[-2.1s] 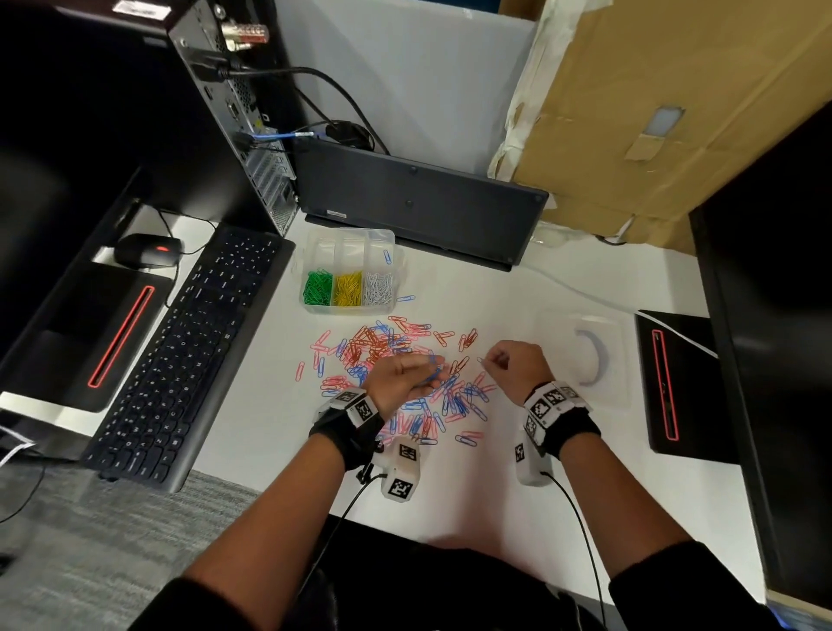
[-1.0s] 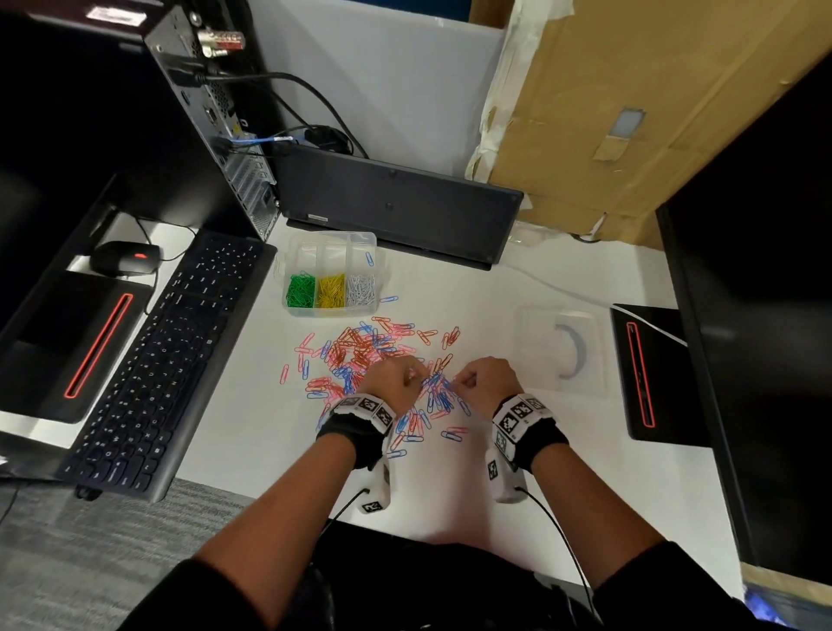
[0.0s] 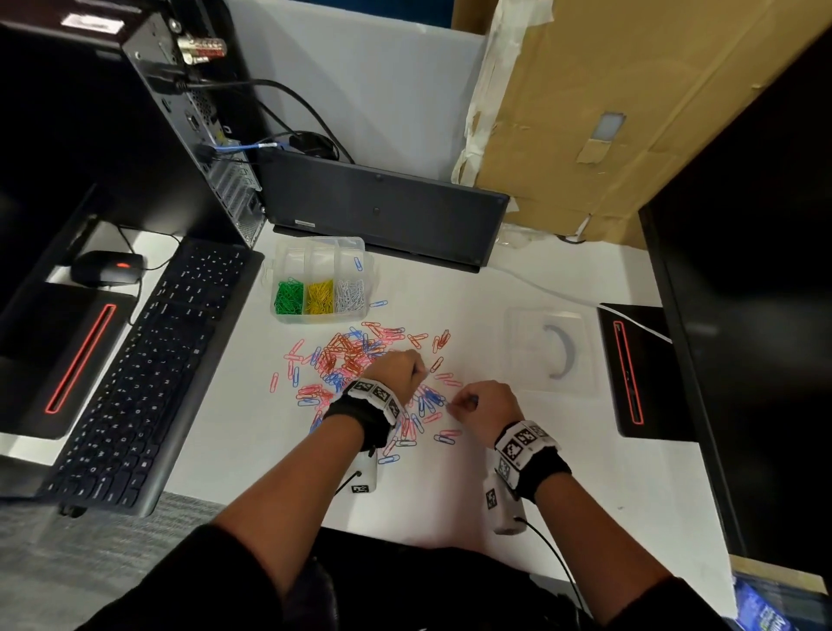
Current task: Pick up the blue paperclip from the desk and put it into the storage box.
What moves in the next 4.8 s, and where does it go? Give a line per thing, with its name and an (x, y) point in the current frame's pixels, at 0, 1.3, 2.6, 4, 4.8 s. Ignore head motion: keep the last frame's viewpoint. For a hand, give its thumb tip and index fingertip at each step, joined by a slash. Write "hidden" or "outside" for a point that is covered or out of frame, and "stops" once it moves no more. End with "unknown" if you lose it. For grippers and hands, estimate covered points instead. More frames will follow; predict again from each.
bunch of blue paperclips: (471, 401) hidden (445, 414) (446, 441) (429, 424)
small bunch of blue paperclips: hidden hidden hidden (367, 440) (343, 422)
left hand: (425, 366)/(419, 371) (379, 381)/(399, 381) (403, 371)/(401, 399) (400, 458)/(389, 443) (369, 416)/(367, 425)
right hand: (448, 408)/(452, 408) (428, 392)/(433, 389) (429, 400)/(419, 389) (413, 455)/(420, 452) (410, 391)/(417, 416)

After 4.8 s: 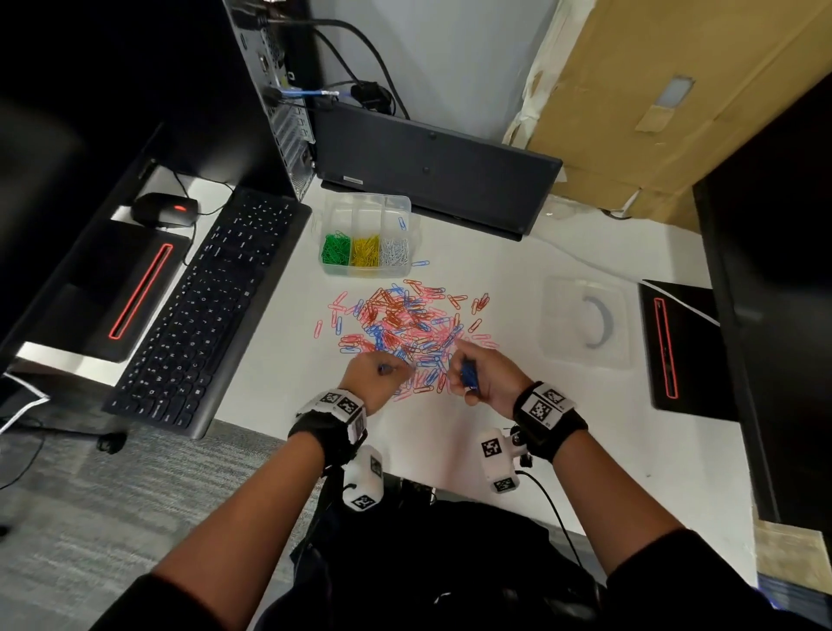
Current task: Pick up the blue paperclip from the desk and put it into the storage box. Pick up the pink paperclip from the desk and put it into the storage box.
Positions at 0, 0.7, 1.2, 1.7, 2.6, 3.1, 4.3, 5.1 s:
bunch of blue paperclips: (469, 376) (446, 366) (440, 358) (406, 368) (439, 296) (462, 246) hidden (389, 223)
small bunch of blue paperclips: (385, 370) (364, 356) (354, 372) (344, 390) (346, 368) (319, 242) (401, 219) hidden
left hand: (410, 366)/(408, 375) (375, 349)/(398, 347) (357, 362)/(348, 381) (380, 405)/(372, 396) (381, 370)/(372, 374) (348, 242)/(340, 247) (374, 227)/(383, 205) (367, 303)/(362, 293)
right hand: (453, 344)/(459, 368) (433, 373)/(443, 379) (439, 354)/(437, 358) (387, 397)/(385, 376) (417, 328)/(418, 335) (458, 232)/(463, 239) (419, 193)/(430, 219) (399, 221)/(391, 213)

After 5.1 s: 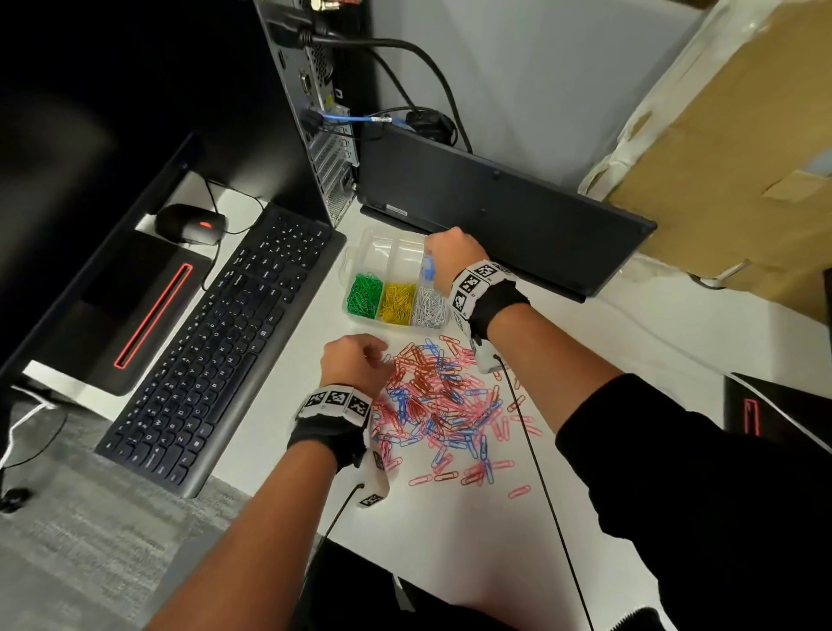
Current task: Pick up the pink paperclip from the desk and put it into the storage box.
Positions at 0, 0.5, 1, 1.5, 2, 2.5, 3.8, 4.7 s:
left hand: (393, 362)/(388, 348) (387, 368)/(387, 356) (408, 360)/(400, 359) (403, 343)/(415, 347) (423, 353)/(424, 354) (408, 357)/(401, 367) (371, 411)/(363, 412) (328, 397)/(314, 410)
right hand: (441, 268)/(433, 256) (467, 302)/(466, 295) (457, 327)/(461, 326) (466, 347)/(453, 333) (433, 361)/(442, 358) (451, 366)/(446, 364) (410, 394)/(415, 398) (361, 391)/(360, 387)

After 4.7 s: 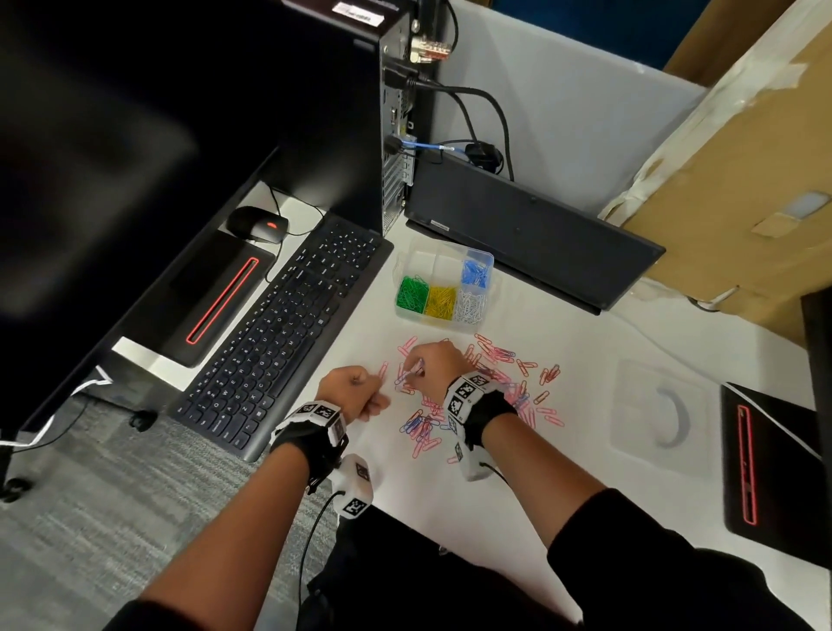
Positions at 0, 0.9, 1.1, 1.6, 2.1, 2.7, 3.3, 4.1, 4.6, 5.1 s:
bunch of blue paperclips: hidden (488, 378) (496, 398) (467, 395) (499, 395) (544, 420) (522, 432) (562, 461) hidden hidden
small bunch of blue paperclips: hidden hidden (390, 397) (408, 392) (437, 402) (472, 413) (476, 420) hidden hidden hidden
left hand: (378, 380)/(369, 389) (423, 428)/(413, 426) (405, 397)/(399, 409) (410, 395)/(410, 414) (440, 402)/(438, 417) (491, 427)/(487, 425) (494, 430)/(492, 429) (491, 410)/(511, 416) (518, 440)/(523, 436) (514, 430)/(506, 428)
right hand: (408, 376)/(407, 372) (478, 384)/(477, 365) (483, 371)/(484, 385) (453, 399)/(458, 399) (490, 385)/(493, 387) (509, 423)/(518, 429) (507, 435)/(506, 438) (541, 431)/(544, 450) (515, 467)/(527, 461) (514, 452)/(520, 452)

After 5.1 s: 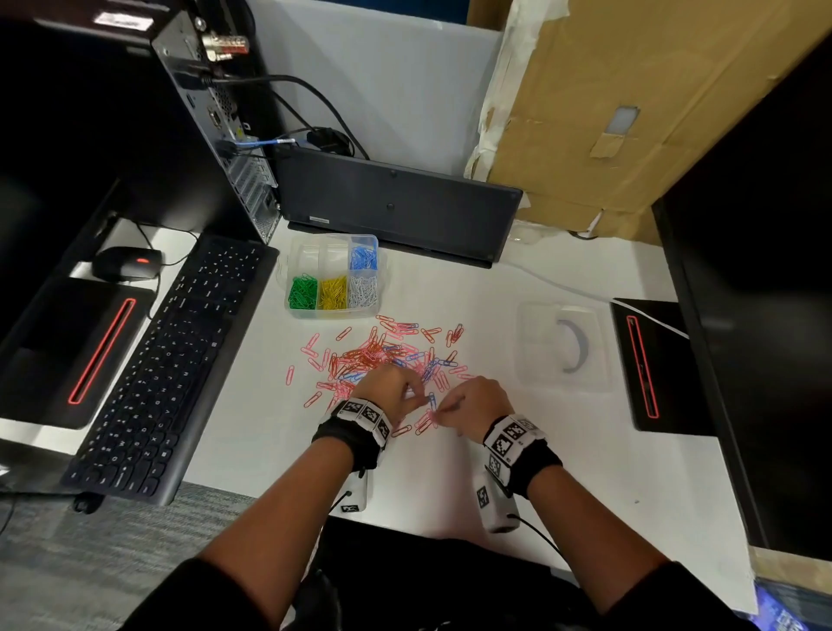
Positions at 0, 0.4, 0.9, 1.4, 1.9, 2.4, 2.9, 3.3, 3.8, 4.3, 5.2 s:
bunch of blue paperclips: hidden hidden (474, 370) (479, 371) (484, 372) (489, 372) (476, 381) (468, 370) (458, 358) (453, 368) (392, 293)
small bunch of blue paperclips: hidden hidden hidden hidden hidden hidden hidden hidden (381, 359) (379, 359) (355, 240)
left hand: (428, 396)/(421, 396) (402, 371)/(397, 380) (396, 361)/(404, 377) (386, 346)/(406, 348) (422, 352)/(417, 350) (409, 356)/(410, 355) (410, 358)/(410, 360) (402, 347)/(394, 354) (394, 359)/(402, 355) (409, 365)/(407, 362) (343, 246)/(356, 234)
right hand: (430, 417)/(437, 415) (427, 400)/(432, 403) (467, 349)/(477, 361) (457, 348)/(449, 346) (441, 365)/(445, 364) (468, 350)/(478, 356) (455, 367)/(446, 363) (434, 364)/(434, 360) (436, 362)/(439, 366) (434, 349)/(424, 353) (422, 250)/(435, 273)

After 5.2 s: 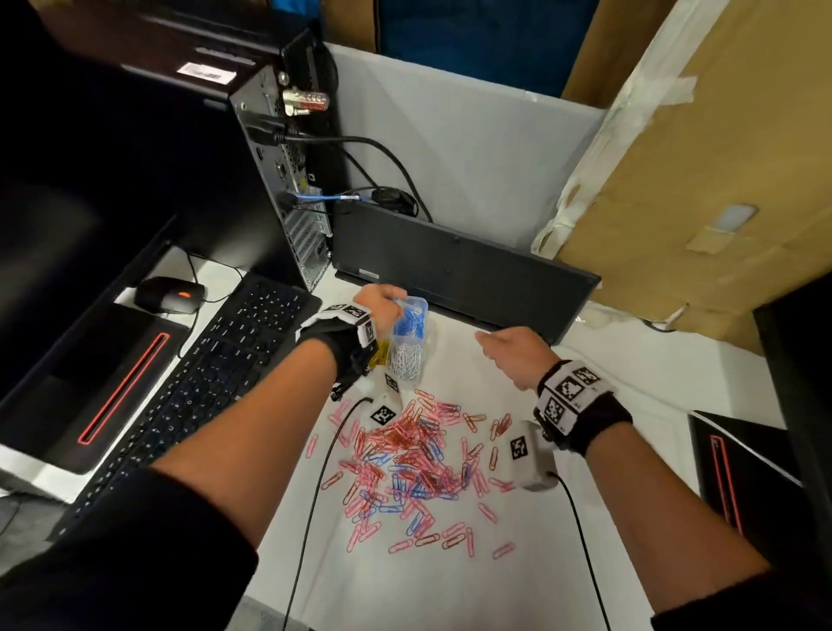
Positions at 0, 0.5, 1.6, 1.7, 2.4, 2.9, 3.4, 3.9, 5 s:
bunch of blue paperclips: (436, 371) (409, 323) stops
left hand: (391, 311)/(406, 298) (375, 305)/(395, 299) (423, 437)/(422, 434) (419, 439)/(417, 434) (421, 438)/(412, 440) (420, 450)/(413, 445) (397, 434)/(400, 430) (415, 459)/(415, 455) (406, 441)/(411, 432)
right hand: (479, 331)/(490, 360) (449, 305)/(440, 315) (443, 416)/(450, 412) (443, 415)/(451, 414) (448, 416)/(453, 415) (456, 421)/(446, 405) (452, 440)/(435, 429) (430, 455)/(433, 455) (458, 469)/(471, 473)

